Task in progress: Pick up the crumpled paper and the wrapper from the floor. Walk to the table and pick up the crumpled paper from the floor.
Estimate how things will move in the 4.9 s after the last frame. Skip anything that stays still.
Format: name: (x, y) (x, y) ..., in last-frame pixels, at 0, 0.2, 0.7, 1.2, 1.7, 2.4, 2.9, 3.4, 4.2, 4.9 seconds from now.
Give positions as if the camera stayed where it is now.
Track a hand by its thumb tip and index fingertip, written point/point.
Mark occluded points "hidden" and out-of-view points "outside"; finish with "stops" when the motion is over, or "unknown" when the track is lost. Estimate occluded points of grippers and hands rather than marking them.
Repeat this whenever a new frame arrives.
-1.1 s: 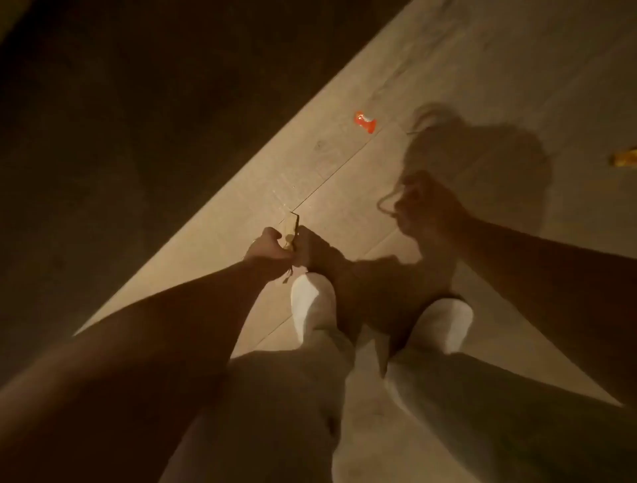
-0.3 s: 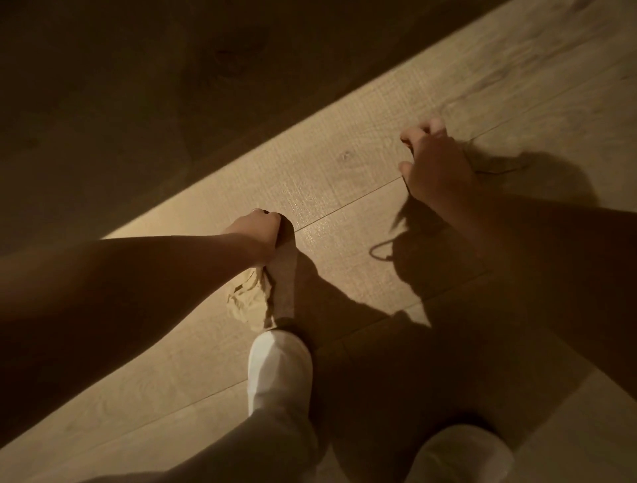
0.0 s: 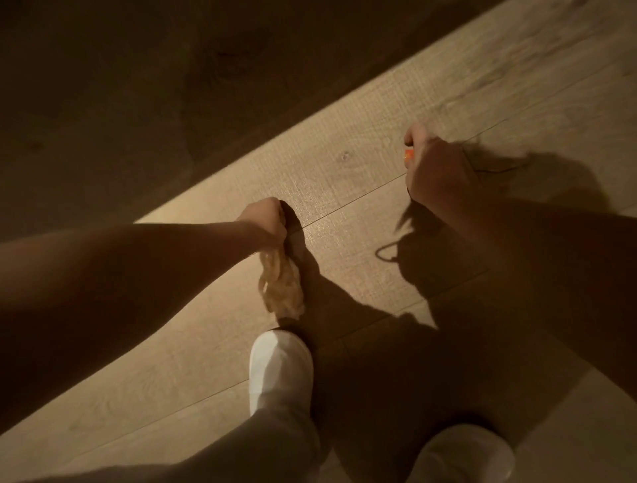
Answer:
crumpled brown paper: (280, 286) (321, 232) outside hidden hidden outside outside hidden hidden hidden
red-orange wrapper: (409, 154) (435, 183) hidden hidden hidden hidden hidden hidden hidden hidden
left hand: (274, 226)/(280, 222) (288, 184)/(302, 189) unknown
right hand: (416, 156)/(411, 145) (439, 186)/(433, 185) unknown

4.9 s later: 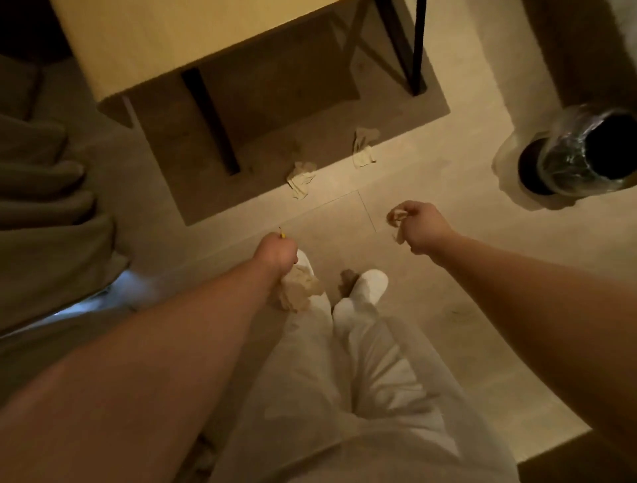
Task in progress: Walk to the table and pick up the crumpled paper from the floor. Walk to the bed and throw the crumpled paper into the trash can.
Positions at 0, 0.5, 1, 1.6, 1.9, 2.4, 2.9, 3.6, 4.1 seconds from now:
crumpled brown paper: (298, 288) (316, 228) (309, 203) (315, 218) (338, 229) (481, 208) (609, 139) outside (631, 139)
yellow-orange wrapper: (282, 235) (308, 191) (304, 172) (312, 192) (332, 196) (501, 150) (633, 77) outside hidden
crumpled beige paper: (397, 223) (373, 189) hidden hidden hidden hidden hidden hidden hidden
crumpled beige paper: (301, 178) (301, 178) (301, 178) (318, 193) (339, 196) (507, 157) (636, 94) outside outside
crumpled beige paper: (364, 146) (364, 146) (364, 146) (358, 189) (391, 199) (531, 212) outside outside outside
left hand: (288, 249)/(295, 253) (316, 198)/(310, 195) (311, 175)/(300, 175) (319, 193)/(314, 198) (342, 200)/(338, 208) (519, 162)/(498, 175) outside/(621, 106) outside outside/(636, 137)
right hand: (409, 233)/(390, 222) (374, 174)/(373, 186) (356, 159)/(370, 146) (363, 187)/(365, 195) (401, 198)/(397, 205) (573, 229)/(567, 220) outside outside outside

